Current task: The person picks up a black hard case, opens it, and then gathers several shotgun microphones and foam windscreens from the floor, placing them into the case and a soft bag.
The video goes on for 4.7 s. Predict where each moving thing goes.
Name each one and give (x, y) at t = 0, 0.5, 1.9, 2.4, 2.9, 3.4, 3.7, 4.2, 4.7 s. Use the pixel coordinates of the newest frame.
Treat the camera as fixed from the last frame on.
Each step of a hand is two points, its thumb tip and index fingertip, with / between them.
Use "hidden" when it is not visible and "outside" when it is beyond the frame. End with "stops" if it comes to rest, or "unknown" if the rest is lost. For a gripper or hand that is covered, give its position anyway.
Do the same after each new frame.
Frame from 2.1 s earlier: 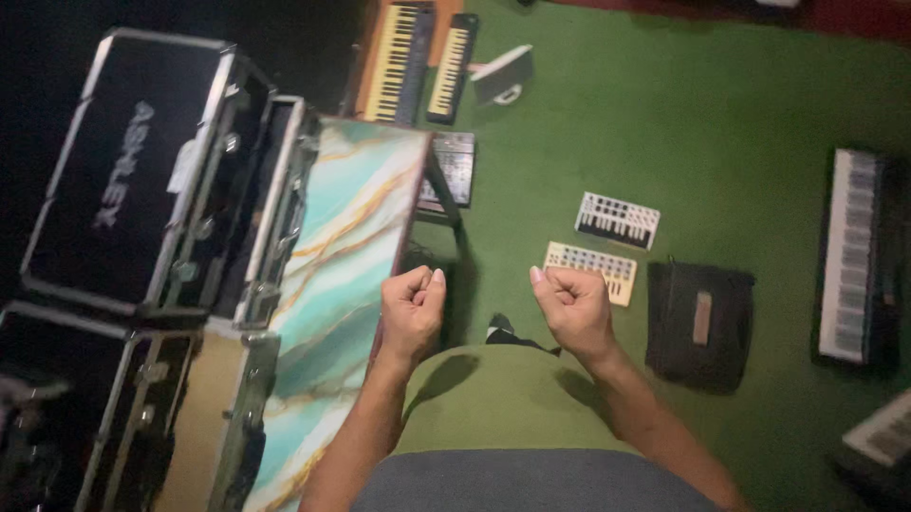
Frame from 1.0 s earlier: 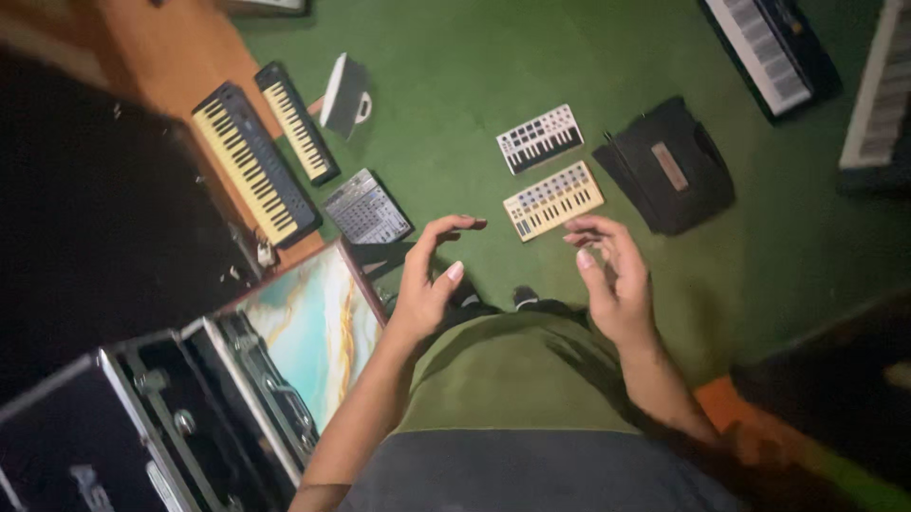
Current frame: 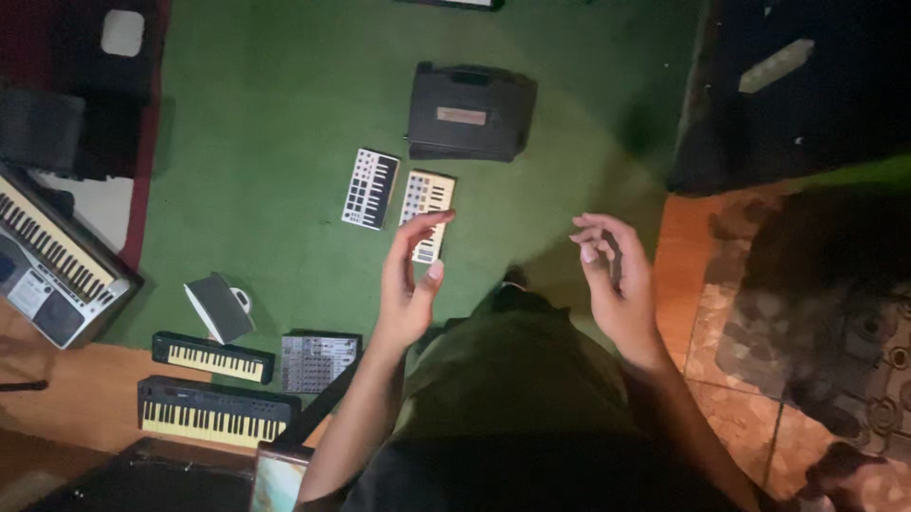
left hand: (443, 264)/(438, 217) (470, 198)/(450, 146) outside outside outside (402, 67)/(395, 60) (410, 96)/(404, 95) (421, 94)/(414, 95) (428, 99)/(420, 101)
right hand: (584, 248)/(587, 218) (630, 187)/(638, 149) outside outside outside (546, 62)/(546, 57) (543, 79)/(543, 85) (511, 105)/(523, 105) (509, 113)/(517, 119)

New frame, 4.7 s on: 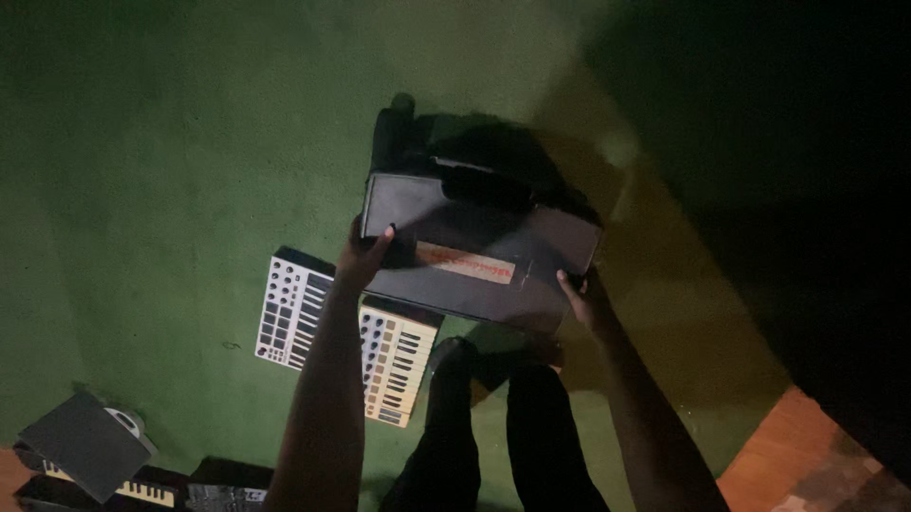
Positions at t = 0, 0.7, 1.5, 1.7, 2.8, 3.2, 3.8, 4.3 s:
black plastic hard case with tape label: (475, 256) (490, 325) hidden hidden hidden hidden hidden hidden
left hand: (392, 228)/(378, 211) (353, 334)/(334, 308) outside unknown
right hand: (556, 268)/(568, 252) (631, 360)/(630, 328) unknown

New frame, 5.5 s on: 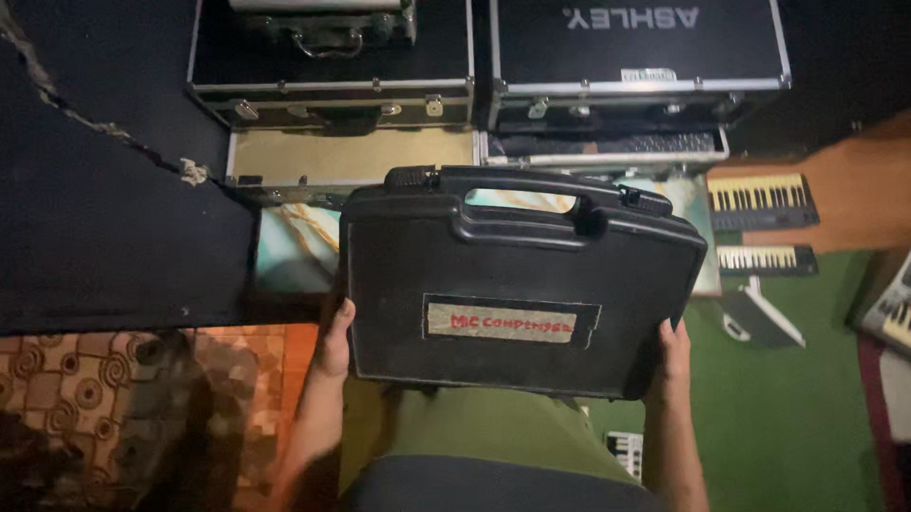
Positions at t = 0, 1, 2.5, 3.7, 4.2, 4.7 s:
black plastic hard case with tape label: (512, 296) (535, 239) (549, 225) (547, 227) (556, 223) (557, 220)
left hand: (347, 299)/(370, 272) (414, 269)/(387, 236) (413, 226)/(404, 207) (472, 232)/(450, 193) (517, 246)/(534, 191) (523, 202)/(565, 169)
right hand: (668, 322)/(655, 294) (664, 235)/(669, 205) (696, 212)/(673, 190) (598, 239)/(610, 185) (591, 242)/(593, 193) (588, 253)/(595, 208)

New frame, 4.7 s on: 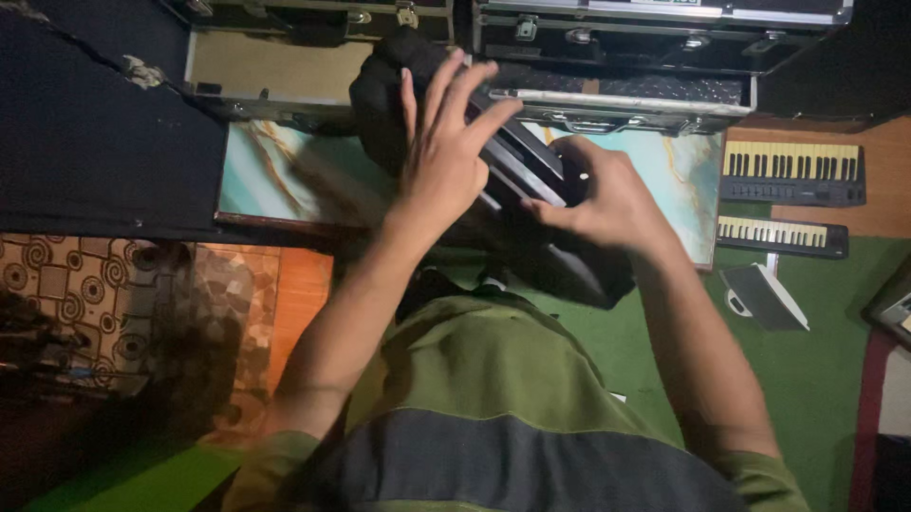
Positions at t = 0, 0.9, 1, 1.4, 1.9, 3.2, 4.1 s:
black plastic hard case with tape label: (501, 168) (474, 169) (470, 169) (495, 173) (520, 200) (544, 189) (533, 196)
left hand: (466, 143)/(511, 106) (511, 177)/(477, 140) (508, 175)/(477, 137) (519, 168)/(479, 107) (517, 252)/(507, 212) (444, 157)/(445, 130) (392, 138)/(400, 137)
right hand: (530, 211)/(551, 159) (508, 227)/(529, 173) (517, 214)/(529, 171) (529, 205)/(530, 187) (535, 249)/(529, 166) (671, 166)/(664, 146) (697, 173)/(686, 170)

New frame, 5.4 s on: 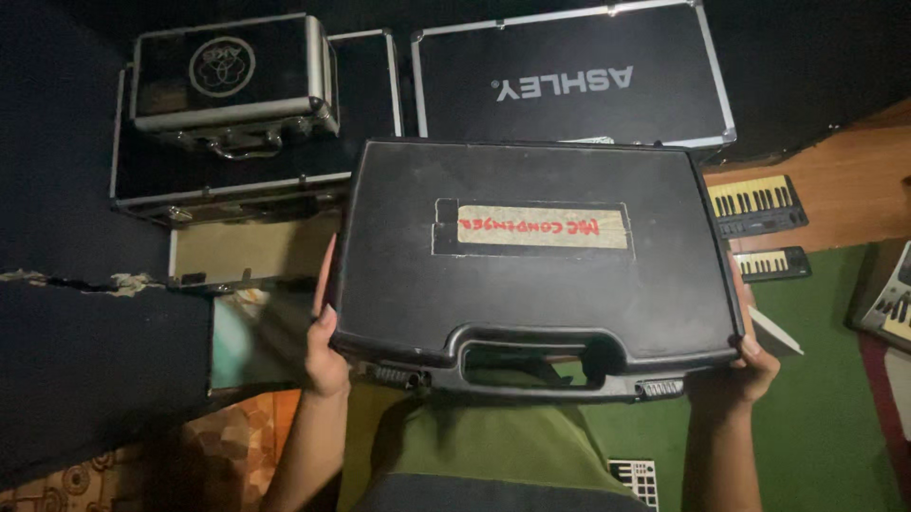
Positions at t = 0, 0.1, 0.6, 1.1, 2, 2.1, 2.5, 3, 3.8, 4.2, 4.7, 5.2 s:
black plastic hard case with tape label: (538, 259) (545, 251) (544, 177) (545, 145) (550, 130) (548, 132) (541, 113) (536, 79) (536, 75) (540, 86) stops
left hand: (329, 307)/(343, 247) (347, 301)/(355, 242) (421, 209)/(412, 150) (429, 172)/(420, 130) (494, 138)/(405, 60) (497, 113)/(404, 23) outside outside outside outside (545, 146)/(509, 88) (575, 192)/(539, 127)
right hand: (749, 334)/(726, 265) (762, 315)/(736, 248) (761, 196)/(737, 154) (757, 145)/(736, 98) (779, 86)/(807, 45) (790, 55)/(811, 18) outside outside outside outside (665, 128)/(689, 66) (640, 205)/(649, 132)

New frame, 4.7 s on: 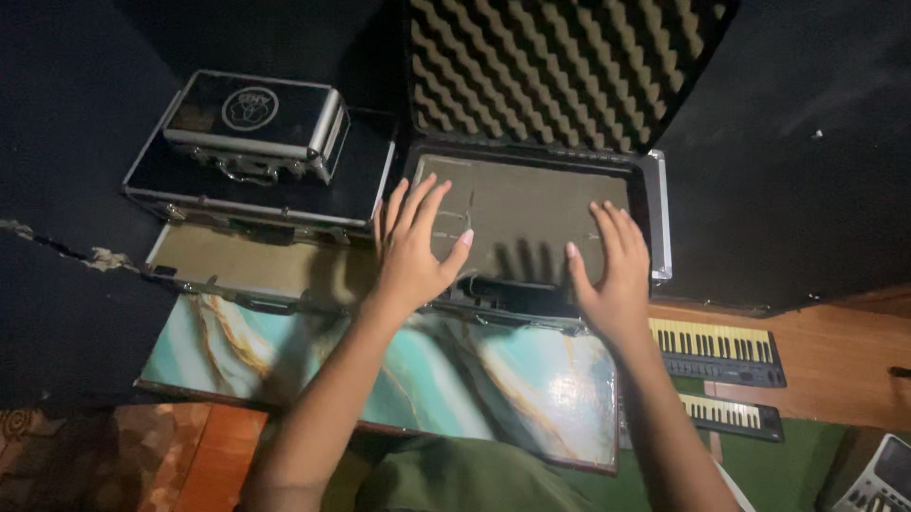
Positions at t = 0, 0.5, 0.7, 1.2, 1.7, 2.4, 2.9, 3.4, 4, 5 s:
left hand: (467, 238)/(445, 184) (482, 283)/(464, 221) (497, 337)/(479, 239) (453, 325)/(454, 272) (446, 383)/(416, 377) outside outside outside outside outside
right hand: (572, 251)/(596, 207) (540, 310)/(560, 250) (524, 353)/(550, 258) (513, 335)/(543, 310) (516, 455)/(508, 507) outside outside outside outside outside

